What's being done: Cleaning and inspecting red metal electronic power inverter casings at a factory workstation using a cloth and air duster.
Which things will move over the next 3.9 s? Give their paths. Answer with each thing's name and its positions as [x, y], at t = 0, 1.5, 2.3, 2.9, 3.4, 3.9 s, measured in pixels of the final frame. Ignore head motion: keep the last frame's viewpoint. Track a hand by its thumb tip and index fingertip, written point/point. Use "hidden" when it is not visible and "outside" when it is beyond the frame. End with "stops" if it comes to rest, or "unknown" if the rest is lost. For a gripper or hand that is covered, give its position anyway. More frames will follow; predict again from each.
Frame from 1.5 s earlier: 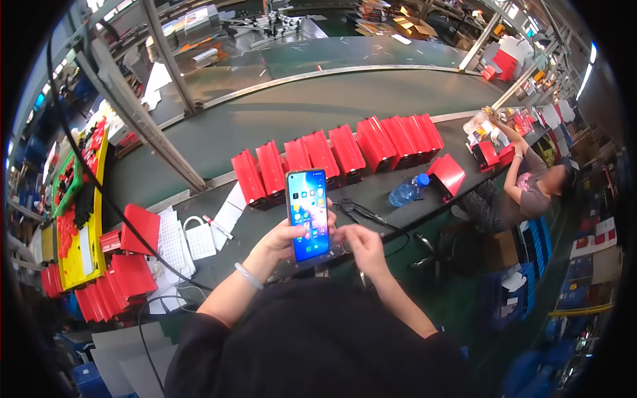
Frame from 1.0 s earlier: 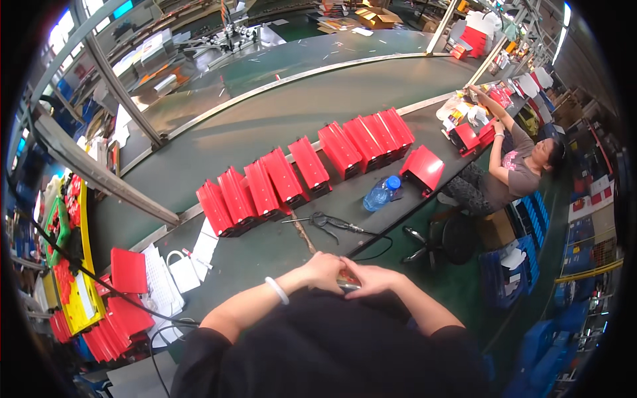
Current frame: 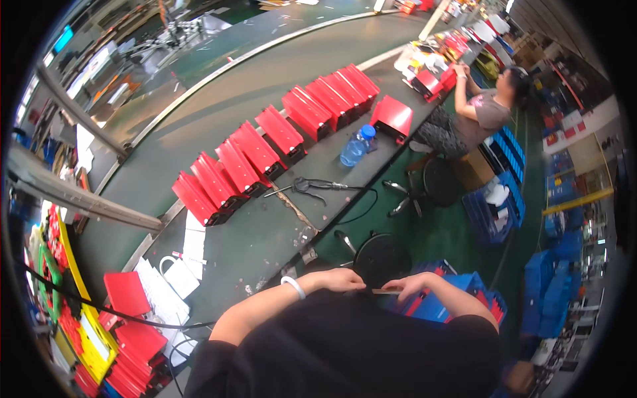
left hand: [365, 287]/[359, 289] [291, 298]/[288, 294] [289, 270]/[290, 271] [354, 259]/[352, 263] [369, 261]/[370, 264] [355, 226]/[351, 224]
right hand: [397, 305]/[380, 290] [357, 289]/[351, 288] [354, 232]/[353, 230] [390, 223]/[387, 225] [402, 226]/[398, 234] [390, 147]/[393, 146]

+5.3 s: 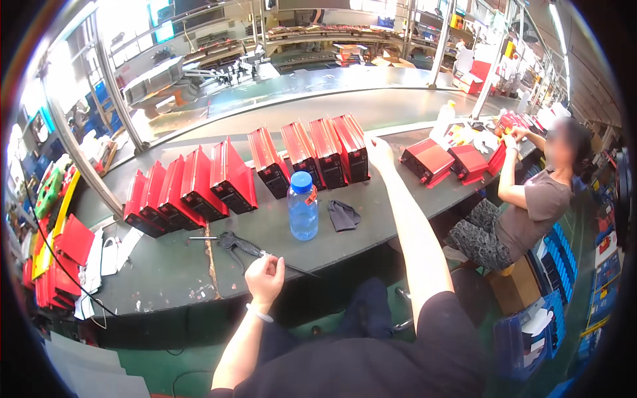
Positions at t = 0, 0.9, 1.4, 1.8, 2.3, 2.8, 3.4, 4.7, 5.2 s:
red metal power inverter: [352, 146] [390, 255] [235, 343] [202, 370] [211, 384] [215, 385] [212, 386] [212, 387] [201, 378]
black air duster gun: [236, 244] [236, 244] [236, 244] [239, 260] [251, 338] [253, 341] [248, 346] [256, 362] [245, 280]
left hand: [280, 259]/[276, 265] [346, 299]/[318, 252] [245, 365]/[216, 338] [216, 386]/[188, 373] [221, 395]/[202, 389] [225, 397]/[206, 391] outside/[205, 393] outside/[201, 396] [184, 395]/[190, 383]
right hand: [364, 136]/[366, 138] [437, 207]/[429, 219] [257, 252]/[265, 233] [262, 289]/[239, 280] [275, 343]/[281, 339] [271, 345]/[274, 342] [266, 350]/[270, 347] [270, 361]/[266, 355] [261, 299]/[261, 296]

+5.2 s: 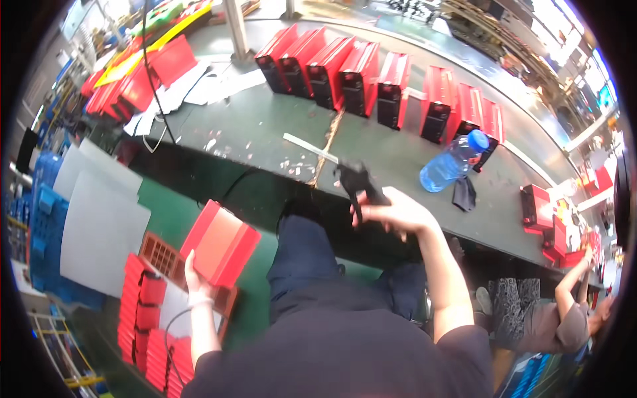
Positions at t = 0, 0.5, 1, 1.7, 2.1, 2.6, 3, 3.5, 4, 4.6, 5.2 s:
red metal power inverter: [220, 245] [261, 241] [310, 245] [328, 229] [335, 222] [334, 222] [347, 223] [362, 230] [397, 244] [367, 225] [381, 218]
black air duster gun: [358, 185] [356, 145] stops
dark grey cloth: [464, 194] [464, 194] [464, 194] [484, 218] [535, 180] [473, 132] [494, 145] [481, 290] [486, 315] [531, 159] [532, 218]
clear plastic bottle with blue cap: [452, 162] [452, 162] [452, 162] [452, 162] [452, 162] [451, 165] [457, 169] [491, 312] [479, 292] [500, 179] [518, 180]
left hand: [190, 251]/[206, 243] [224, 240]/[241, 230] [273, 235]/[290, 229] [285, 216]/[305, 212] [291, 209]/[313, 204] [294, 217]/[311, 208] [309, 216]/[326, 207] [329, 208]/[345, 208] [370, 220]/[382, 220] [333, 201]/[347, 206] [349, 189]/[365, 192]
right hand: [361, 213]/[358, 210] [437, 168]/[439, 175] [484, 193]/[485, 194] [503, 200]/[494, 198] [527, 166]/[530, 159] [457, 144]/[469, 134] [479, 145]/[485, 146] [481, 293]/[476, 290] [499, 306]/[494, 299] [514, 151]/[523, 154] [532, 217]/[521, 205]

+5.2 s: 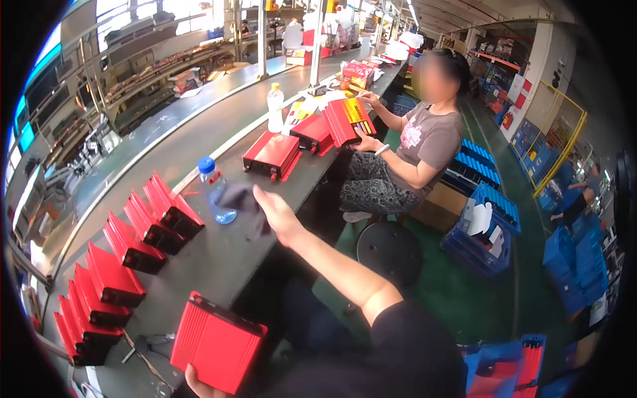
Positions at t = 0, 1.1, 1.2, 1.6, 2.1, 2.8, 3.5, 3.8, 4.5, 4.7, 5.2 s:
red metal power inverter: [218, 343] [247, 340] [248, 340] [259, 347] [243, 336] [242, 340] [239, 348] [244, 340] [250, 341] [242, 336] [244, 334]
dark grey cloth: [242, 207] [240, 291] [241, 298] [218, 334] [263, 263] [231, 294] [210, 324] [237, 242] [232, 314] [246, 297] [272, 241]
left hand: [184, 365]/[192, 348] [250, 356]/[229, 336] [252, 355]/[230, 336] [258, 355]/[235, 337] [249, 362]/[223, 337] [248, 358]/[224, 339] [252, 357]/[227, 342] [248, 361]/[223, 341] [249, 362]/[227, 339] [244, 359]/[221, 336] [246, 367]/[217, 337]
right hand: [255, 188]/[241, 197] [250, 299]/[256, 297] [247, 308]/[250, 305] [244, 322]/[228, 320] [264, 268]/[260, 266] [249, 301]/[256, 295] [224, 329]/[224, 324] [240, 239]/[231, 236] [249, 318]/[247, 308] [255, 306]/[249, 297] [274, 223]/[265, 224]

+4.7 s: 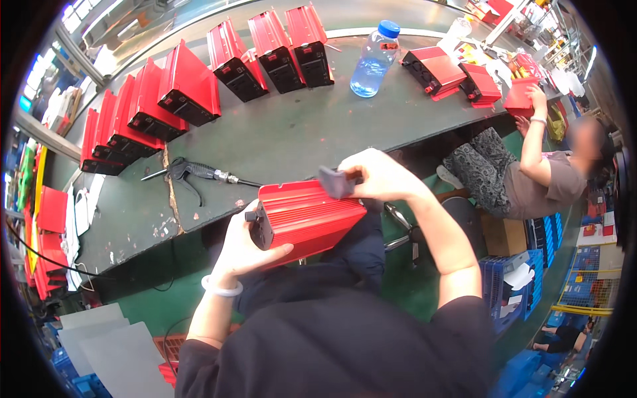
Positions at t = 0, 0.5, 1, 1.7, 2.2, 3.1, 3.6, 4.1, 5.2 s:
red metal power inverter: [307, 221] [312, 220] [316, 220] [311, 212] [300, 183] [243, 160] [243, 150] [252, 150] [247, 148]
dark grey cloth: [336, 182] [400, 147] [372, 181] [332, 187] [400, 161] [309, 156] [351, 189] [315, 90] [316, 130]
left hand: [292, 246]/[282, 207] [291, 258]/[278, 206] [294, 258]/[284, 208] [308, 239]/[295, 202] [264, 187]/[263, 168] [197, 171]/[222, 157] [191, 168]/[223, 159] [201, 168]/[234, 158] [197, 163]/[228, 148]
right hand: [340, 197]/[338, 184] [415, 132]/[406, 126] [383, 200]/[379, 183] [335, 213]/[335, 195] [434, 146]/[430, 134] [317, 174]/[306, 159] [355, 155]/[337, 155] [314, 118]/[308, 98] [326, 148]/[316, 129]

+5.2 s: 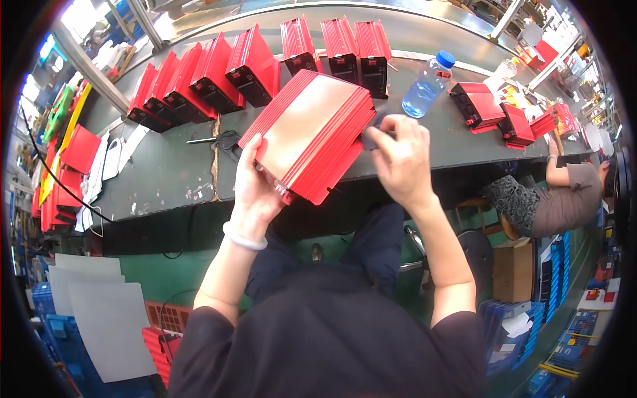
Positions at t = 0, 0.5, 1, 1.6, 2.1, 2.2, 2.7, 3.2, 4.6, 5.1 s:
red metal power inverter: [307, 134] [314, 128] [323, 133] [304, 124] [296, 112] [296, 117] [313, 129] [313, 121] [309, 188] [314, 190]
dark grey cloth: [372, 133] [365, 200] [399, 139] [358, 185] [310, 223] [347, 199] [381, 120] [359, 150] [400, 178] [398, 193]
left hand: [259, 134]/[289, 130] [256, 130]/[288, 126] [270, 138]/[291, 130] [257, 131]/[287, 123] [247, 130]/[271, 118] [244, 129]/[274, 118] [263, 132]/[298, 126] [264, 124]/[298, 121] [257, 176]/[286, 155] [256, 176]/[284, 157]
right hand: [378, 151]/[373, 132] [389, 172]/[381, 162] [392, 131]/[394, 119] [375, 169]/[368, 156] [313, 221]/[306, 206] [347, 195]/[346, 180] [383, 119]/[389, 107] [377, 137]/[372, 132] [404, 170]/[403, 156] [396, 196]/[395, 199]

